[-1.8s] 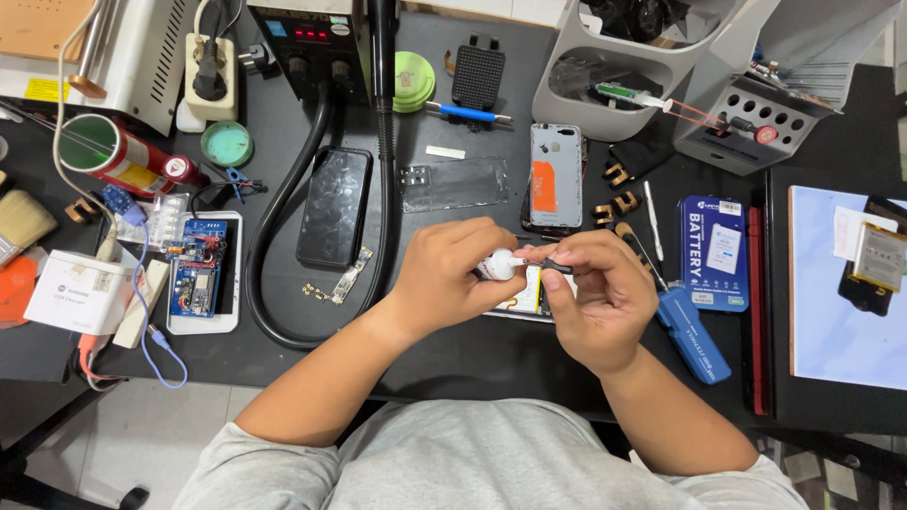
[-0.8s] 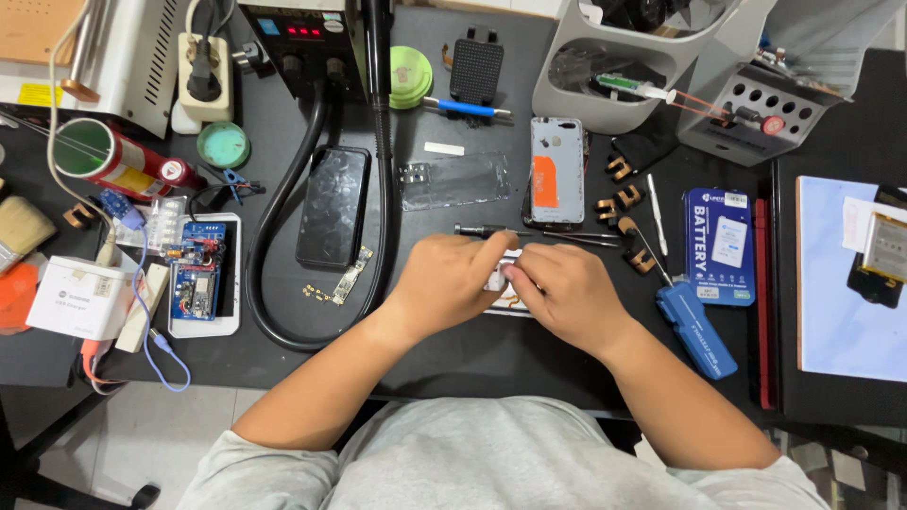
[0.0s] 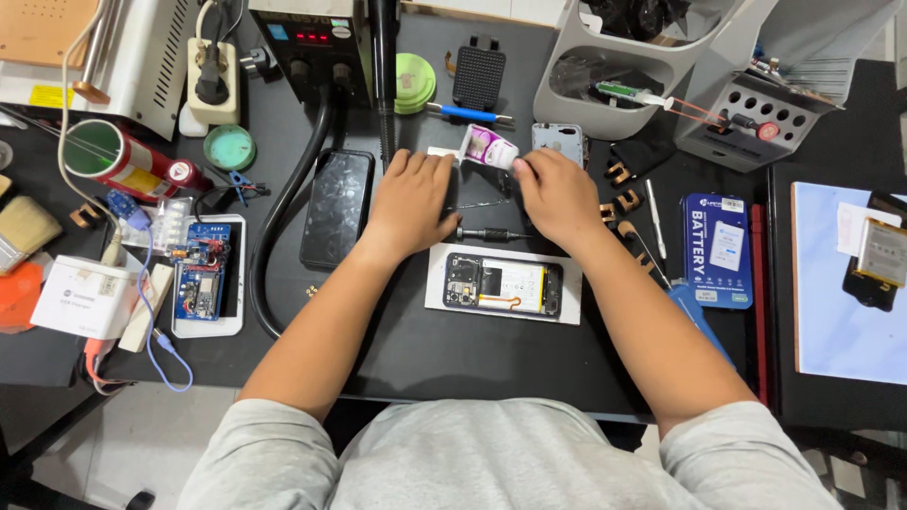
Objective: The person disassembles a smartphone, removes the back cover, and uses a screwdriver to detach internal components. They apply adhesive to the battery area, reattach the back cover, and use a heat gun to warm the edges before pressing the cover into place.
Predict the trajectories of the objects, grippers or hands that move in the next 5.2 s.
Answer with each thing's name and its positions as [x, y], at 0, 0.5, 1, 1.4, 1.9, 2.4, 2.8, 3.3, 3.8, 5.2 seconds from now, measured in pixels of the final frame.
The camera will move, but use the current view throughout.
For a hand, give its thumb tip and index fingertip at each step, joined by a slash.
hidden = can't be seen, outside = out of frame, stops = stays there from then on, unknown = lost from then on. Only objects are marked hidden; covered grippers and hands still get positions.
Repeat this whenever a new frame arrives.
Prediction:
blue phone back cover with black inside: [479, 187] [478, 189] [429, 150] [415, 138] [445, 212] [461, 199] [487, 227] [518, 272] [513, 275] [437, 179]
left hand: [459, 216]/[449, 148] [451, 198]/[458, 173] [405, 158]/[397, 146] [399, 151]/[407, 133] [391, 166]/[468, 179] [419, 187]/[475, 193] [446, 230]/[487, 219] [470, 249]/[536, 278] [472, 251]/[536, 280] [454, 188]/[472, 156]
right hand: [516, 158]/[520, 166] [507, 138]/[524, 151] outside outside [457, 270]/[447, 177] [507, 183]/[516, 117] [532, 243]/[545, 179] [578, 245]/[569, 228] [563, 222]/[558, 214] [681, 504]/[761, 505]

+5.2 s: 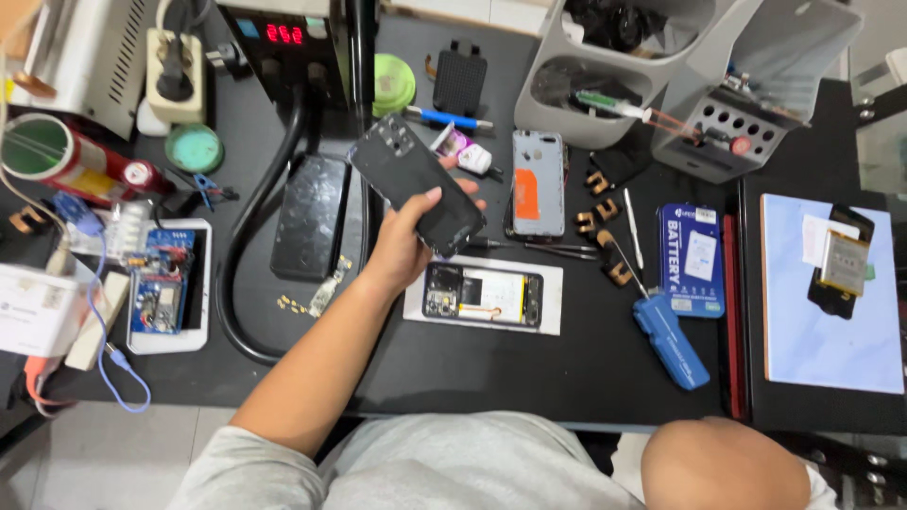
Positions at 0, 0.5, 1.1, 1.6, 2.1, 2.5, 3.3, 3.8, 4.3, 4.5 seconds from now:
blue phone back cover with black inside: [417, 184] [411, 185] [409, 193] [438, 177] [444, 180] [457, 188] [463, 190] [457, 185] [448, 180] [440, 176]
blue electric glue remover tool: [670, 340] [670, 340] [670, 340] [671, 330] [640, 300] [577, 274] [584, 281] [579, 286] [568, 291] [562, 293]
left hand: [434, 194]/[452, 161] [426, 193]/[448, 162] [412, 199]/[449, 177] [437, 191]/[451, 173] [445, 193]/[455, 180] [463, 200]/[467, 180] [468, 205]/[472, 188] [462, 199]/[466, 179] [456, 192]/[459, 174] [450, 189]/[452, 169]

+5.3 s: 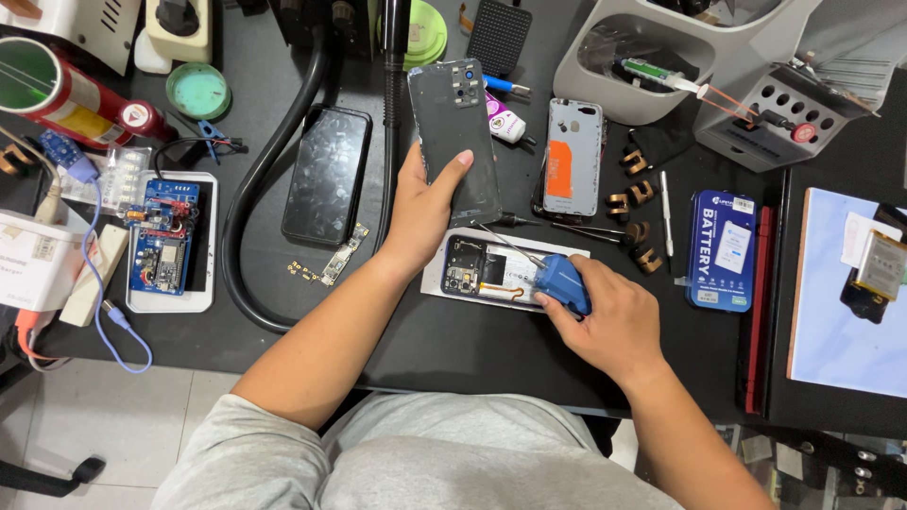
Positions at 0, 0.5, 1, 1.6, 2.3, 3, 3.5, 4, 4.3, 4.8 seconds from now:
blue phone back cover with black inside: [455, 142] [448, 137] [446, 139] [449, 137] [466, 138] [499, 159] [532, 206] [533, 204] [529, 204] [522, 187]
blue electric glue remover tool: [563, 283] [568, 282] [572, 282] [573, 283] [594, 277] [608, 266] [621, 248] [612, 250] [635, 242] [657, 255]
left hand: [466, 156]/[463, 131] [460, 152]/[458, 131] [458, 152]/[455, 131] [461, 153]/[459, 130] [424, 136]/[495, 127] [455, 149]/[521, 153] [499, 189]/[546, 181] [498, 189]/[547, 182] [496, 187]/[547, 180] [482, 174]/[536, 164]
right hand: [539, 296]/[570, 262] [542, 292]/[575, 258] [549, 291]/[581, 258] [551, 292]/[582, 259] [568, 282]/[603, 253] [582, 273]/[621, 243] [592, 252]/[637, 227] [586, 254]/[627, 230] [604, 244]/[649, 224] [627, 257]/[670, 228]

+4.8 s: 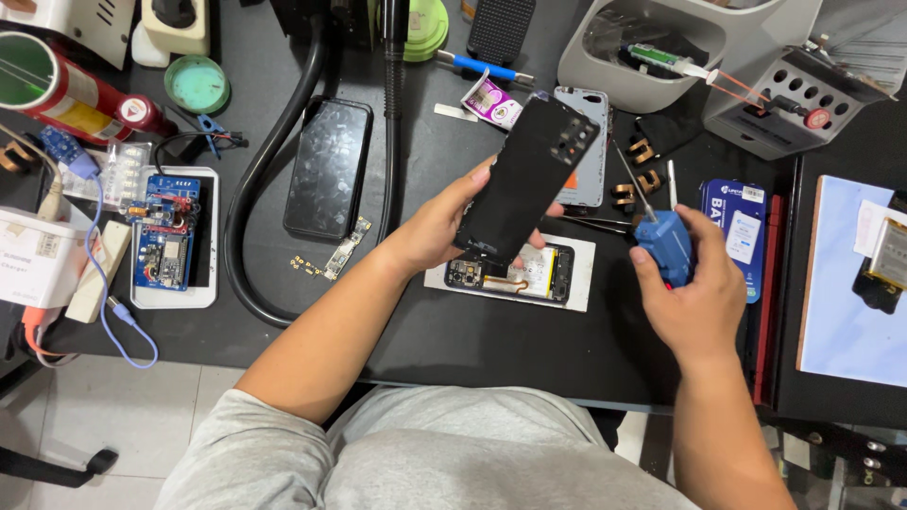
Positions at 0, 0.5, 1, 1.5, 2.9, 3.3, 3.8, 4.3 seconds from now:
blue phone back cover with black inside: [526, 178] [468, 136] [468, 137] [504, 184] [502, 263] stops
blue electric glue remover tool: [665, 246] [669, 297] [680, 309] hidden [687, 327] stops
left hand: [486, 166]/[540, 155] [442, 143]/[484, 122] [458, 147]/[457, 119] [506, 205]/[510, 181] [458, 292]/[468, 231] [454, 290]/[463, 231] stops
right hand: [634, 249]/[678, 219] [647, 297]/[688, 273] [661, 297]/[705, 287] [586, 279]/[642, 224] [529, 302]/[518, 266] [527, 304]/[515, 267] [527, 301]/[516, 266] [545, 296]/[543, 253]

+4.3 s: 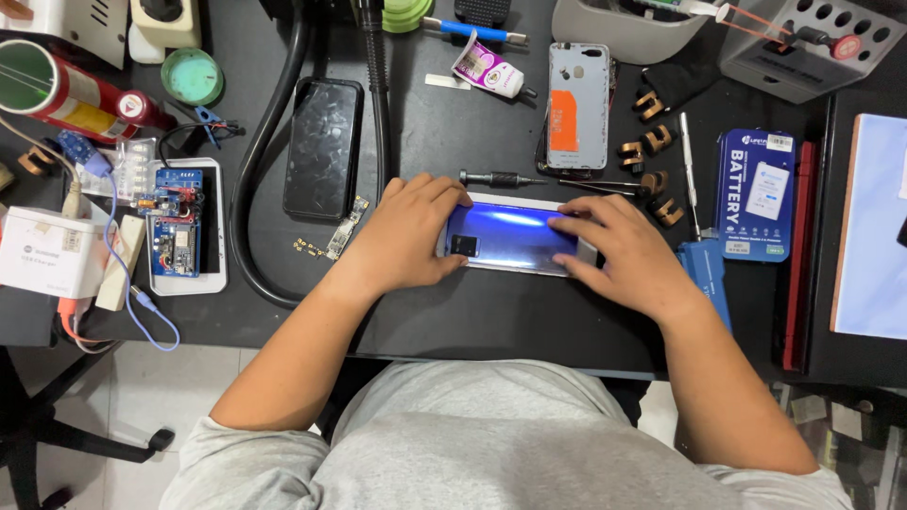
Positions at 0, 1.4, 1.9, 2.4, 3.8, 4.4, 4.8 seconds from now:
blue phone back cover with black inside: [512, 237] [529, 229] [527, 169] [524, 211] [531, 229] [524, 224] [516, 226]
smartphone body with battery: [512, 241] [529, 234] [526, 174] [527, 212] [531, 229] [524, 225] [516, 226]
left hand: [459, 262]/[464, 204] [498, 268]/[515, 193] [547, 229]/[492, 152] [490, 157]/[516, 140] [510, 187]/[537, 175] [499, 184]/[524, 174] [488, 179]/[519, 171]
right hand: [556, 267]/[551, 224] [571, 258]/[617, 209] [550, 195]/[549, 180] [561, 216]/[557, 184] [578, 197]/[554, 178] [586, 187]/[557, 176] [572, 185]/[546, 175]

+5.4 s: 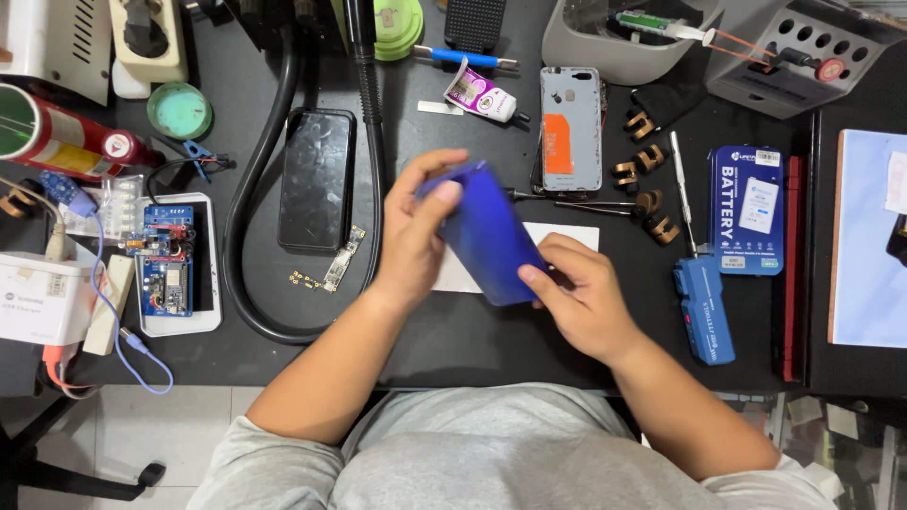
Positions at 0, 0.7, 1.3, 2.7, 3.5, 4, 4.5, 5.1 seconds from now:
blue phone back cover with black inside: [485, 232] [475, 233] [471, 231] [497, 257] [505, 264] stops
smartphone body with battery: [485, 232] [475, 233] [471, 231] [497, 257] [505, 264] stops
small brass and black screw clamp: [648, 203] [648, 203] [646, 201] [545, 218] stops
left hand: [451, 190]/[469, 173] [472, 186]/[485, 191] [479, 187]/[474, 177] [518, 220]/[506, 204] [489, 204]/[508, 205] stops
right hand: [523, 273]/[521, 274] [519, 271]/[514, 258] [636, 204]/[651, 191] [549, 230]/[554, 202] [547, 233]/[555, 205] [548, 231]/[550, 199] [547, 234]/[548, 209] [547, 236]/[563, 211]

